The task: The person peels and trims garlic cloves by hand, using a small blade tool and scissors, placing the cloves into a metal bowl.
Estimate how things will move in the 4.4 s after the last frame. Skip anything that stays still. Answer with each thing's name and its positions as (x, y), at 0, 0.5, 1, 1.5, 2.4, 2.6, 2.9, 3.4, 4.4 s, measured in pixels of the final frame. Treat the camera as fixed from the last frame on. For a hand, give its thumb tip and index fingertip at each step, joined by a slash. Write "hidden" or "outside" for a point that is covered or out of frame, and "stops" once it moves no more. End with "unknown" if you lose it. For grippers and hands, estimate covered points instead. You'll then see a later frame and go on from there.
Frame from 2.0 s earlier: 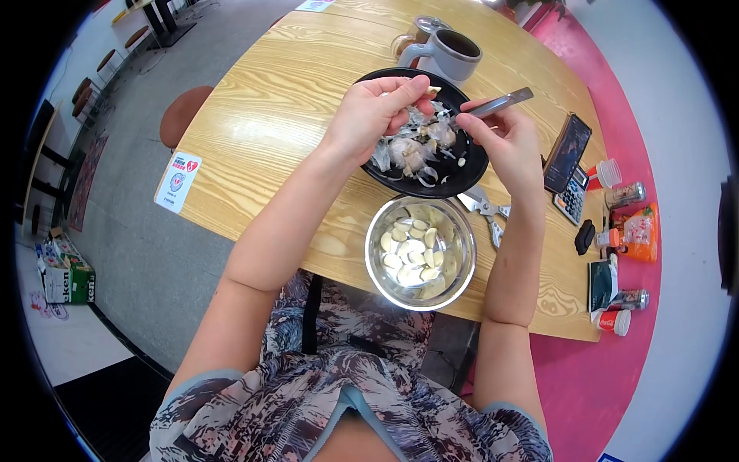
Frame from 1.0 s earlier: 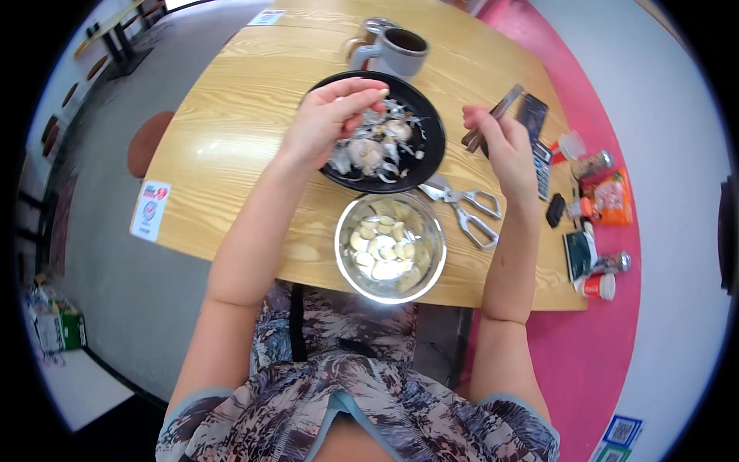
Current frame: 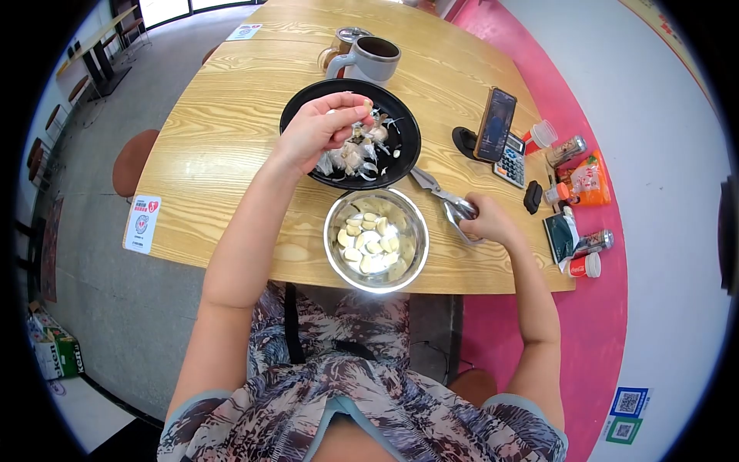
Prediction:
metal kitchen scissors: (445, 196) (481, 194) (425, 149) (414, 144) (405, 140) (405, 139) (415, 135) (439, 157) (467, 195)
small peeled garlic clove: (368, 104) (368, 104) (374, 105) (366, 101) (357, 95) (357, 95) (365, 97) (391, 194) hidden
left hand: (361, 109)/(369, 104) (364, 111)/(372, 105) (365, 110)/(375, 107) (366, 108)/(376, 103) (357, 101)/(368, 94) (356, 100)/(367, 95) (357, 98)/(369, 93) (384, 194)/(387, 187) (368, 136)/(372, 124)
right hand: (464, 226)/(468, 213) (469, 223)/(490, 224) (438, 186)/(452, 173) (417, 184)/(446, 165) (404, 183)/(434, 160) (405, 181)/(434, 161) (429, 171)/(444, 158) (452, 192)/(469, 181) (467, 225)/(491, 219)

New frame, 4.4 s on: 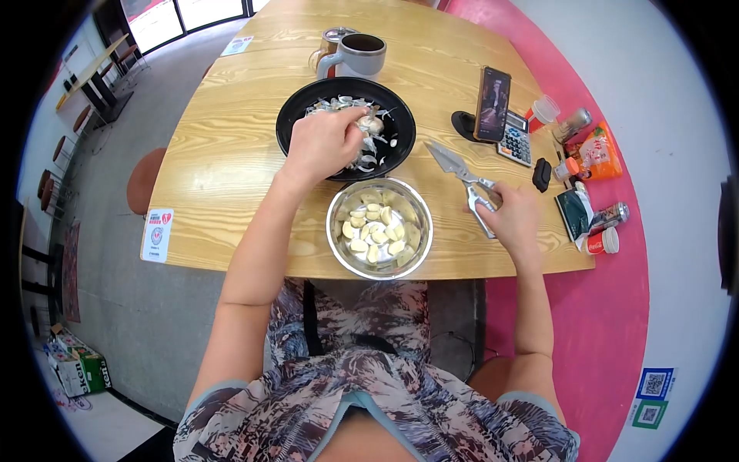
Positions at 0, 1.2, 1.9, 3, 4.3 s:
metal kitchen scissors: (468, 177) (451, 174) stops
metal tweezer-like peeling tool: hidden (459, 125) (382, 94) (366, 99) (370, 97)
unpeeled garlic clove cluster: hidden (353, 112) (354, 106) (344, 94) (354, 99)
left hand: (359, 129)/(362, 117) (367, 127)/(370, 91) (364, 121)/(360, 101) (344, 98)/(348, 87) (343, 92)/(358, 95)
right hand: (471, 207)/(495, 198) (451, 131)/(454, 131) (360, 108)/(365, 109) (344, 109)/(351, 92) (349, 105)/(358, 94)

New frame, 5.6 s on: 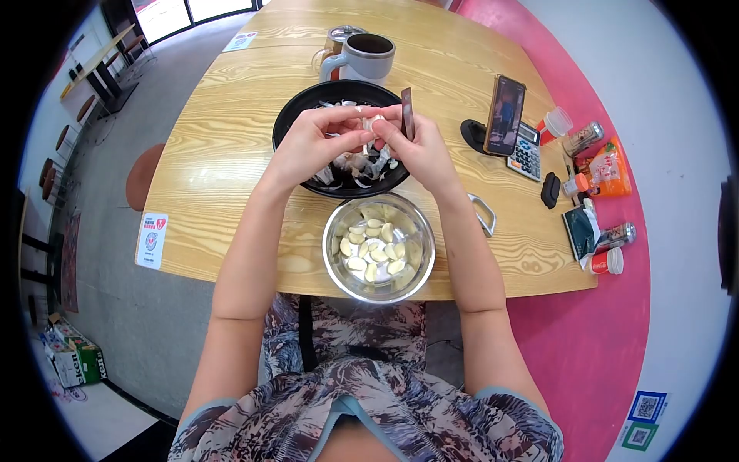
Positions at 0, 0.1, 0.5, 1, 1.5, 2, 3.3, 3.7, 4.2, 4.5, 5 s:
unpeeled garlic clove cluster: (374, 125) (374, 126) (376, 127) (368, 127) (364, 125) (369, 122) (361, 128) (361, 127) (365, 122) (360, 116) (359, 118)
left hand: (367, 137)/(376, 114) (368, 137)/(376, 115) (371, 138)/(377, 120) (362, 143)/(366, 127) (357, 137)/(361, 125) (367, 125)/(371, 119) (366, 139)/(371, 122) (365, 132)/(380, 114) (358, 117)/(375, 106) (356, 117)/(365, 108) (357, 123)/(360, 122)
right hand: (375, 122)/(367, 117) (375, 123)/(367, 118) (378, 126)/(378, 125) (368, 130)/(371, 124) (366, 127)/(370, 124) (376, 117)/(372, 117) (365, 129)/(364, 123) (368, 124)/(361, 121) (377, 122)/(373, 112) (376, 132)/(377, 122) (391, 125)/(393, 113)

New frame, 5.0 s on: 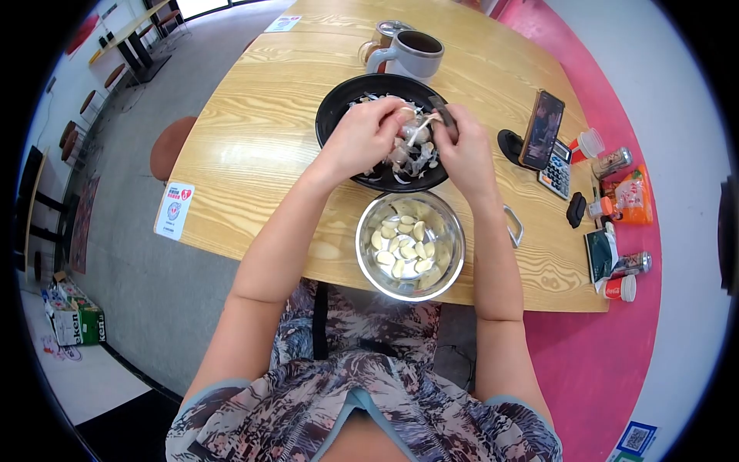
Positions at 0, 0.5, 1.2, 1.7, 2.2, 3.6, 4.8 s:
metal kitchen scissors: (492, 203) (492, 203) (496, 209) (514, 187) (466, 157) (465, 155) (477, 190)
metal tweezer-like peeling tool: (445, 117) (489, 149) hidden hidden hidden hidden (543, 185)
left hand: (405, 118)/(408, 118) (401, 102)/(412, 103) (410, 108)/(421, 108) (418, 114)/(427, 111) (416, 117)/(428, 111) (409, 111)/(417, 113) (415, 109)/(422, 101)
right hand: (438, 125)/(441, 113) (472, 163)/(485, 156) (505, 233)/(514, 232) (497, 219)/(527, 203) (459, 206)/(501, 167) (476, 189)/(485, 172) (522, 188)/(521, 193)

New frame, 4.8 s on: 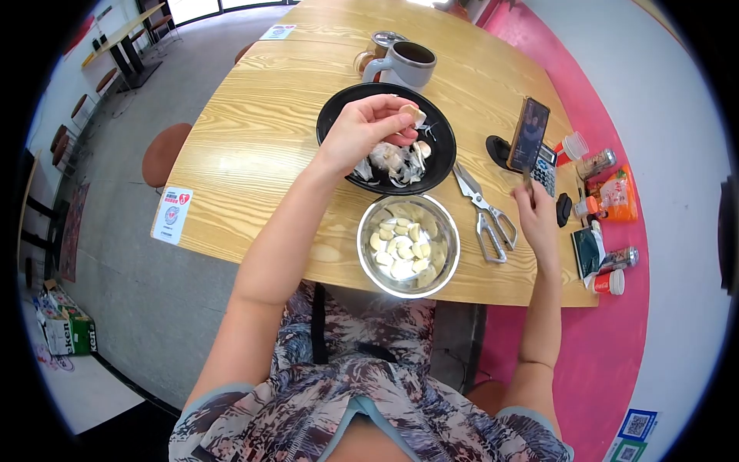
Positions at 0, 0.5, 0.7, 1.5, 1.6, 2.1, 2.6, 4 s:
metal tweezer-like peeling tool: (529, 185) (475, 107) (475, 103) (461, 102) (459, 104) (461, 101) (453, 103) (453, 108)
unpeeled garlic clove cluster: (411, 114) (405, 115) (403, 110) (397, 107) (397, 107) (384, 108) stops
right hand: (509, 189)/(507, 194) (467, 98)/(448, 90) (450, 104)/(447, 91) (444, 98)/(436, 98) (445, 97)/(435, 98) (443, 96)/(435, 96) (435, 98)/(428, 98) (427, 109)/(427, 103)

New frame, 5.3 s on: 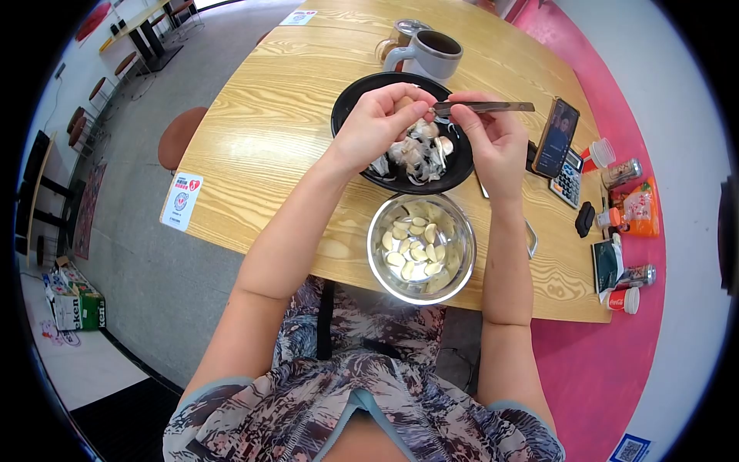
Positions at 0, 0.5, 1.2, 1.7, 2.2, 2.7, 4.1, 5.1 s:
metal tweezer-like peeling tool: (485, 107) (487, 104) (502, 103) (494, 103) (493, 103) (479, 110) (475, 107) (453, 134)
unpeeled garlic clove cluster: (403, 104) (404, 102) (407, 106) (405, 106) (405, 105) (401, 106) (409, 106) (411, 172)
left hand: (427, 104)/(434, 103) (429, 102)/(433, 98) (435, 120)/(436, 110) (434, 117)/(434, 105) (437, 111)/(436, 105) (432, 111)/(436, 107) (431, 119)/(434, 115) (425, 203)/(436, 198)
right hand: (456, 109)/(454, 98) (462, 105)/(458, 98) (479, 98)/(474, 94) (473, 100)/(468, 95) (470, 100)/(466, 96) (456, 115)/(455, 108) (476, 102)/(455, 103) (445, 150)/(444, 140)

